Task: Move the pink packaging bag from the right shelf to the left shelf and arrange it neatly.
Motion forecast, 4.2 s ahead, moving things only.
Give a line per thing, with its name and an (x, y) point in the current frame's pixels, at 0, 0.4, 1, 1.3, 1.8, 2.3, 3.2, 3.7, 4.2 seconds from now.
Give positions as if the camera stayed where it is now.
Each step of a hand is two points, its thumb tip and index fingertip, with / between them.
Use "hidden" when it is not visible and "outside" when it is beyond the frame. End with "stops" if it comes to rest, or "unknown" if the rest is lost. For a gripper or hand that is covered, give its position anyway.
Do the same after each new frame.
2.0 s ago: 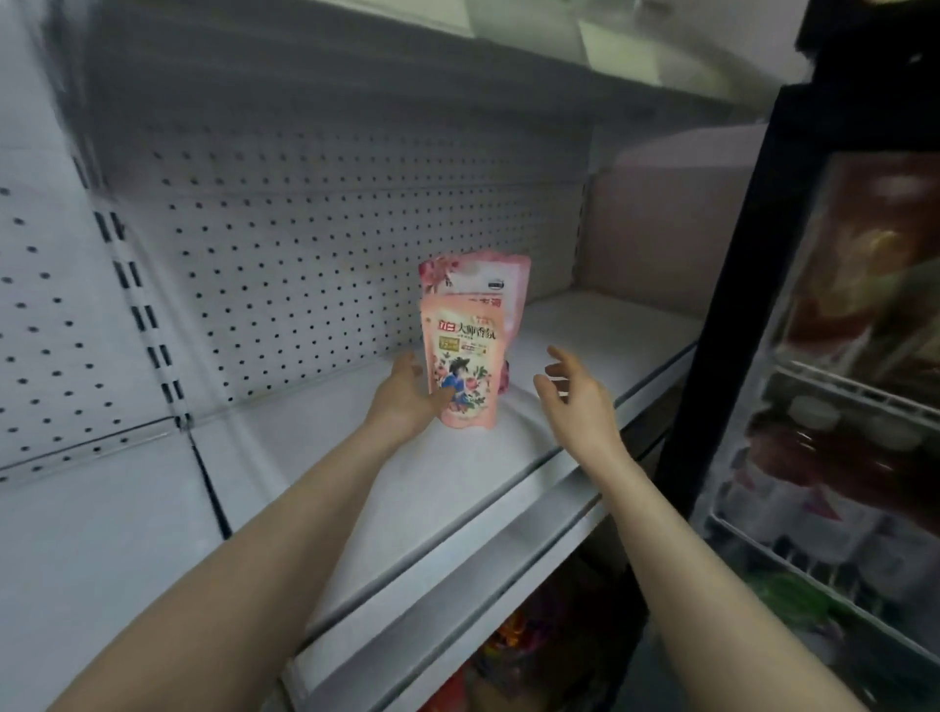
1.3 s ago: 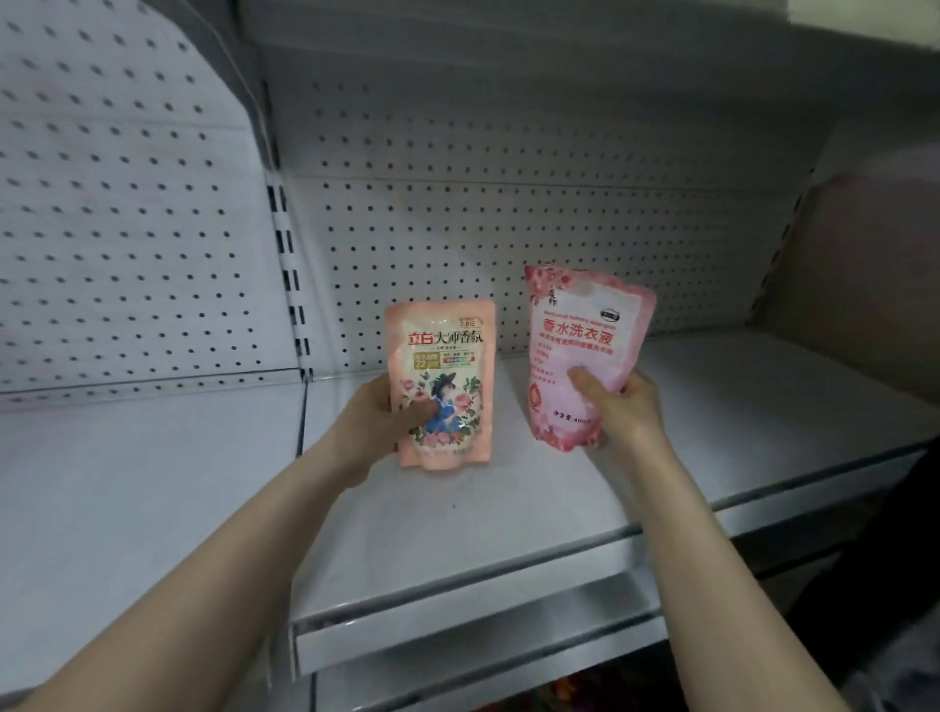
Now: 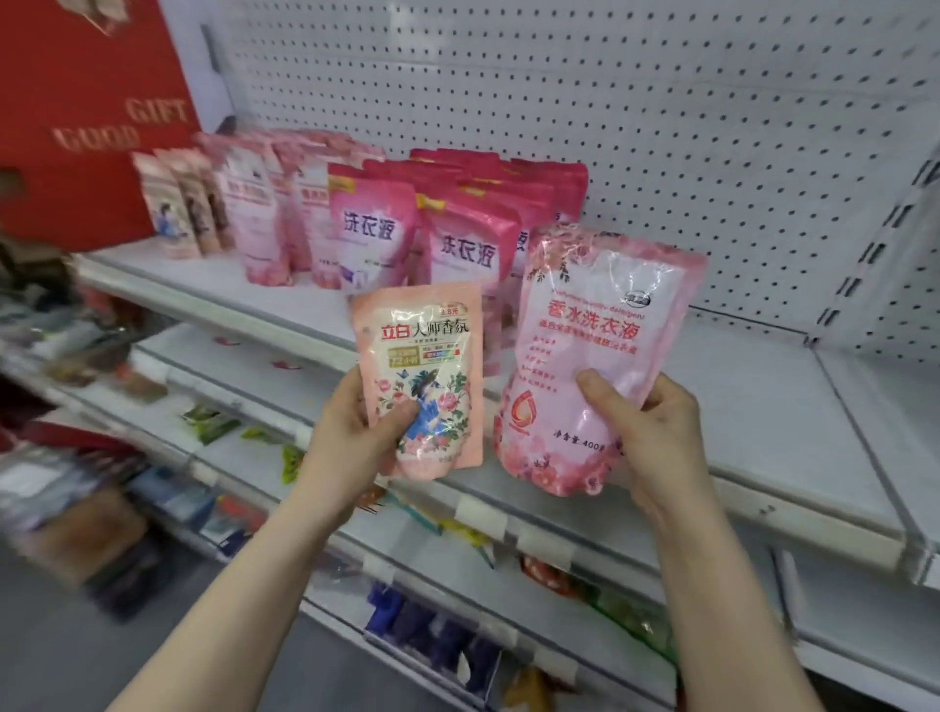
small peach detergent pouch with illustrated woman: (421, 380) (251, 354) (176, 267) (200, 231) (202, 230) (201, 229) (140, 209) (134, 204) (133, 198)
light pink floral detergent pouch: (587, 363) (362, 338) (253, 256) (270, 214) (240, 212) (274, 214) stops
left hand: (414, 406)/(404, 373) (248, 378)/(238, 352) (171, 282)/(166, 262) (193, 247)/(190, 226) (196, 248)/(196, 224) (196, 247)/(190, 220) (157, 257)/(140, 218) (152, 253)/(125, 201) (200, 157)/(208, 127)
right hand: (580, 378)/(589, 362) (368, 352)/(372, 332) (255, 270)/(262, 257) (281, 229)/(277, 222) (263, 202)/(288, 160) (294, 155)/(302, 160) (125, 166)/(131, 166) (124, 159)/(137, 166) (286, 108)/(289, 102)

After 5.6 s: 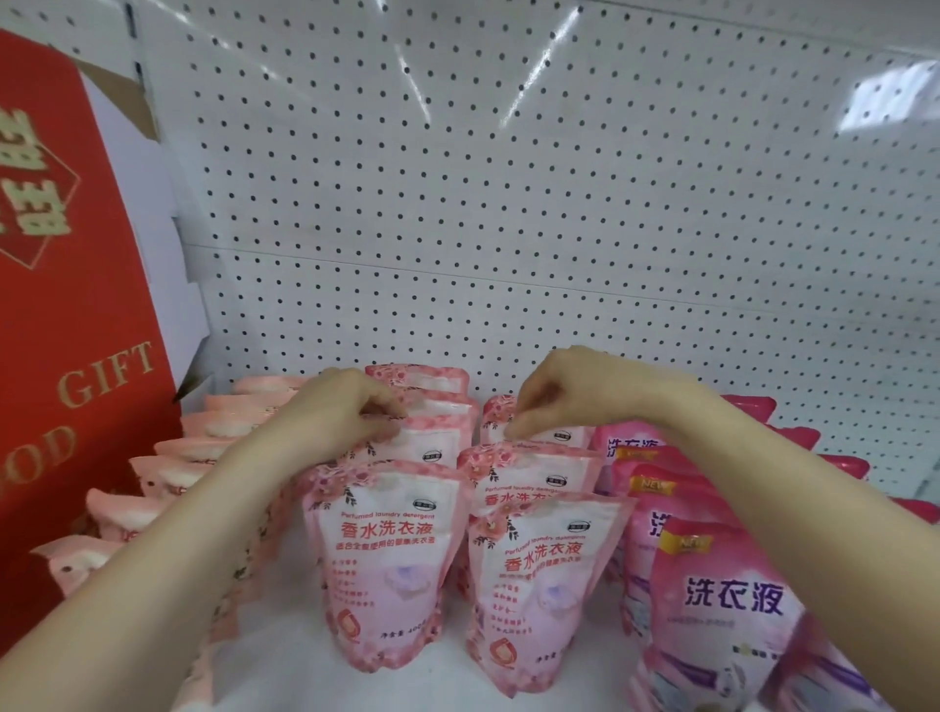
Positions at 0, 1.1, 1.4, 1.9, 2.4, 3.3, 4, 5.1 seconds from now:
small peach detergent pouch with illustrated woman: (117, 609) (117, 609) (117, 609) (139, 631) (122, 641) (122, 663) (95, 686) (119, 711)
left hand: (398, 429)/(407, 416) (467, 472)/(446, 474) (431, 506)/(436, 448) (123, 569)/(135, 527) (119, 550)/(121, 538) (164, 568)/(198, 514) (150, 550)/(191, 513) (552, 518)/(565, 478)
right hand: (504, 437)/(520, 435) (501, 499)/(553, 515) (514, 513)/(512, 452) (203, 497)/(208, 467) (190, 487)/(199, 481) (439, 463)/(421, 439) (492, 499)/(478, 471) (834, 503)/(807, 466)

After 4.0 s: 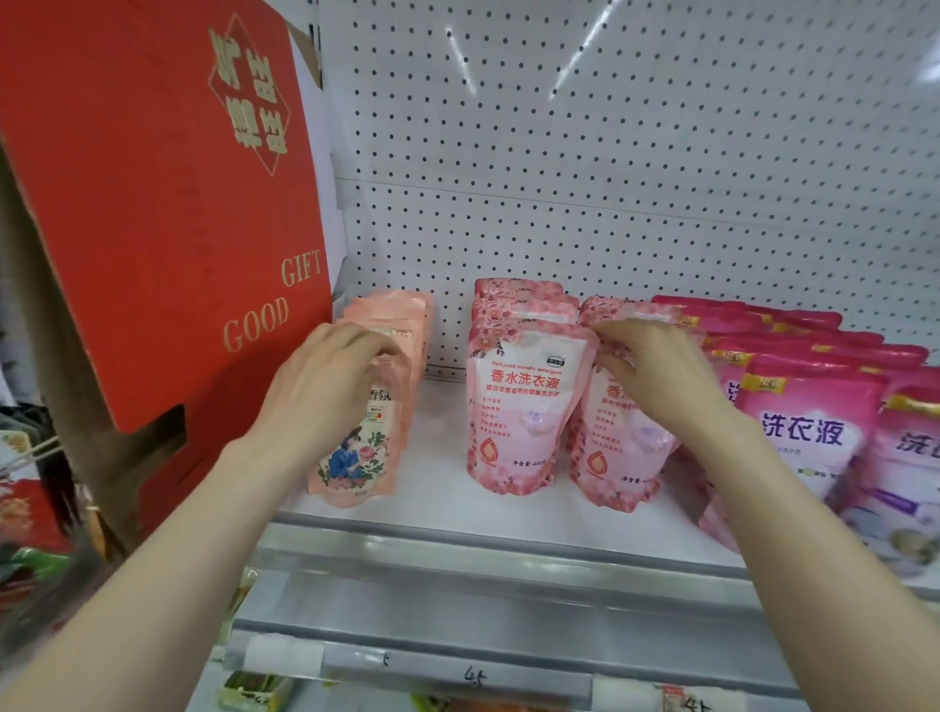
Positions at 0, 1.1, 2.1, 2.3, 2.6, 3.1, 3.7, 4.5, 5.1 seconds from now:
left hand: (370, 366)/(394, 345) (663, 347)/(672, 321) (846, 326)/(817, 342) (779, 361)/(775, 349) (774, 351)/(767, 346) (734, 345)/(727, 338) (746, 349)/(742, 344) (815, 346)/(807, 334) (857, 406)/(845, 349)
right hand: (606, 349)/(592, 333) (891, 337)/(870, 315) outside/(939, 357) (916, 390)/(927, 394) (927, 387)/(924, 388) (850, 354)/(845, 351) (857, 340)/(890, 362) outside outside

